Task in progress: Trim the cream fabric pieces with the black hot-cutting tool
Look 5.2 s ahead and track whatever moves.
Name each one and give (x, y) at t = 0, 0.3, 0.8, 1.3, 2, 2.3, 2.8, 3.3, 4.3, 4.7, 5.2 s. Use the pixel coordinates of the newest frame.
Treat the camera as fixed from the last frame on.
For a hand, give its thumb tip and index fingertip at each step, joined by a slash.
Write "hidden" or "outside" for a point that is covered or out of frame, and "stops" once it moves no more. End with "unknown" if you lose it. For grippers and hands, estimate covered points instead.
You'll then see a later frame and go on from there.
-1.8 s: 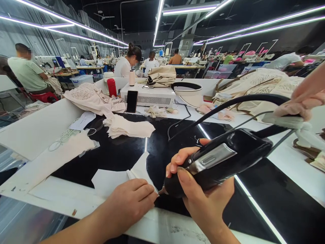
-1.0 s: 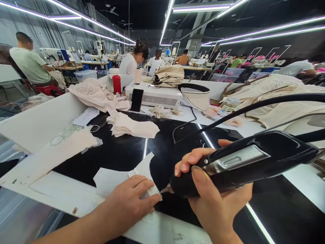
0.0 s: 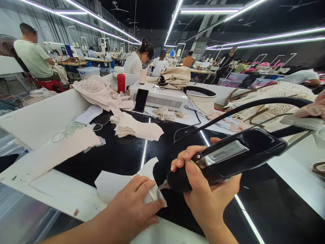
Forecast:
black hot-cutting tool: (226, 159) (232, 160) (232, 159) (227, 158) (225, 158) (227, 158) (230, 158) (221, 152) (202, 141) (223, 138) (221, 130)
cream fabric piece: (132, 180) (140, 183) (141, 185) (145, 189) (146, 200) (145, 197) (148, 198) (148, 198) (147, 198) (144, 197) (147, 194)
left hand: (159, 218)/(165, 201) (161, 221)/(161, 197) (153, 215)/(159, 195) (154, 221)/(160, 199) (146, 182)/(157, 184) (141, 176)/(154, 182) (140, 182)/(155, 188) (141, 182)/(156, 189) (139, 181)/(156, 188) (145, 172)/(154, 172) (147, 169)/(148, 175)
right hand: (184, 154)/(212, 141) (187, 157)/(213, 143) (186, 155)/(214, 141) (182, 153)/(212, 140) (180, 155)/(212, 140) (180, 157)/(213, 140) (183, 157)/(215, 142) (179, 150)/(209, 137) (171, 140)/(193, 137) (186, 139)/(208, 134) (182, 173)/(176, 167)

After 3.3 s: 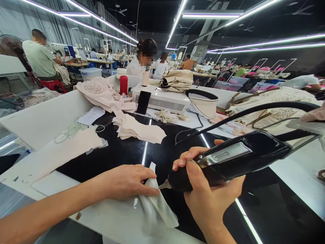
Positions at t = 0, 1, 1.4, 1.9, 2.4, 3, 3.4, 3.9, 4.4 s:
black hot-cutting tool: (230, 160) (210, 147) (237, 146) (262, 150) stops
cream fabric piece: (150, 203) (149, 203) (147, 204) (156, 208) hidden (142, 170) (146, 128) (144, 126) (140, 126)
left hand: (142, 186)/(158, 193) (140, 185)/(157, 192) (147, 175)/(156, 176) (148, 173)/(150, 179) (143, 160)/(136, 161) (137, 141)/(139, 148) (134, 114)/(132, 117) (131, 120)/(128, 119) (135, 114)/(136, 114)
right hand: (183, 155)/(215, 143) (176, 144)/(198, 142) (191, 144)/(212, 139) (186, 178)/(180, 172) (165, 171)/(143, 179) (142, 141)/(140, 151) (151, 125)/(152, 125) (155, 123)/(157, 121) (151, 125)/(148, 120)

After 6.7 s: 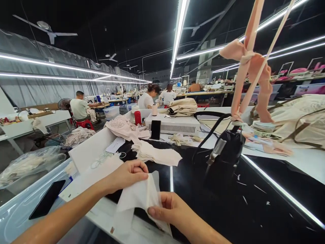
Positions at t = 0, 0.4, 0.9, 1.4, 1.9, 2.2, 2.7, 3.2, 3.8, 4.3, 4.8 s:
black hot-cutting tool: (224, 157) (224, 157) (224, 157) (224, 157) (216, 155) (209, 154) (208, 153) (208, 152) (211, 152) (208, 150) (207, 151)
cream fabric piece: (141, 197) (170, 208) (169, 213) (185, 228) (186, 232) (177, 230) (173, 228) (173, 226) (171, 224) stops
left hand: (153, 176)/(146, 175) (177, 192)/(172, 190) (173, 192)/(175, 193) (193, 233)/(190, 225) (200, 233)/(199, 229) (207, 236)/(201, 227) (202, 231)/(201, 224) (200, 231)/(199, 226) (198, 229)/(196, 235) (201, 232)/(198, 225) (202, 233)/(199, 226)

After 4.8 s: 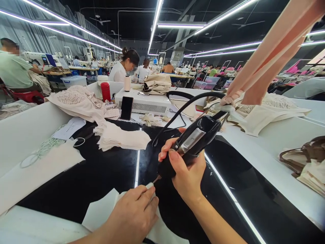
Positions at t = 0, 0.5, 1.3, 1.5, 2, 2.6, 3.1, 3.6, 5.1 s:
black hot-cutting tool: (192, 144) (192, 144) (188, 147) (187, 147) (230, 162) (226, 172) (228, 173) (225, 173) (218, 168)
cream fabric piece: (130, 211) (130, 212) (130, 212) (130, 212) (120, 193) (115, 190) stops
left hand: (160, 208)/(157, 199) (159, 207)/(157, 198) (157, 206)/(155, 199) (158, 206)/(156, 201) (142, 183)/(145, 177) (163, 224)/(163, 212) (153, 211)/(159, 198) (164, 217)/(163, 207) (162, 216)/(163, 206)
right hand: (167, 147)/(178, 136) (166, 147)/(178, 136) (163, 149)/(175, 137) (162, 149)/(173, 137) (195, 162)/(206, 146) (187, 172)/(206, 154) (186, 173)/(204, 166) (186, 173)/(205, 169) (184, 168)/(199, 165)

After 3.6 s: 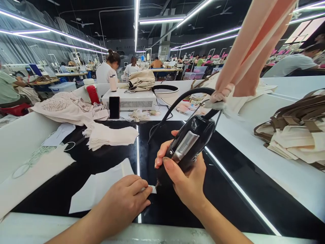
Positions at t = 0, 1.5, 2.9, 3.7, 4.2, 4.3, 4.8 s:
left hand: (152, 198)/(152, 191) (152, 198)/(153, 190) (142, 183)/(144, 189) (137, 188)/(142, 191) (139, 189)/(144, 192) (140, 190)/(145, 192) (142, 192)/(146, 194)
right hand: (159, 155)/(172, 148) (158, 151)/(170, 146) (162, 157)/(175, 140) (163, 158)/(173, 138) stops

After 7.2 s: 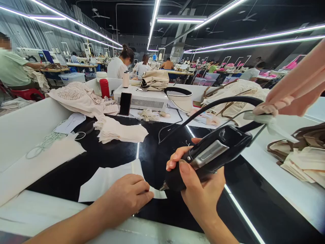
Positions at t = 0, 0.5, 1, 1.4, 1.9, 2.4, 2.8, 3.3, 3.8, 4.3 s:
black hot-cutting tool: (209, 155) (210, 162) (223, 166) (217, 164) (211, 149) (193, 147) (183, 142) (187, 143) (184, 142) (177, 144)
cream fabric piece: (113, 178) (113, 177) (113, 178) (112, 177) (138, 184) (133, 197) (130, 196) stops
left hand: (148, 193)/(152, 196) (150, 195)/(153, 197) (149, 193)/(152, 196) (150, 193)/(151, 194) (133, 187)/(137, 192) (144, 188)/(150, 178) (143, 192)/(146, 179) (141, 191)/(145, 179) (142, 191)/(145, 179) (143, 193)/(147, 180)
right hand: (179, 155)/(193, 142) (176, 165)/(190, 147) (189, 167)/(202, 148) (185, 163)/(199, 148) (182, 149)/(194, 145) (171, 148)/(179, 146) (164, 146)/(173, 144) (168, 145)/(178, 140) (164, 146)/(174, 142) (158, 147)/(169, 143)

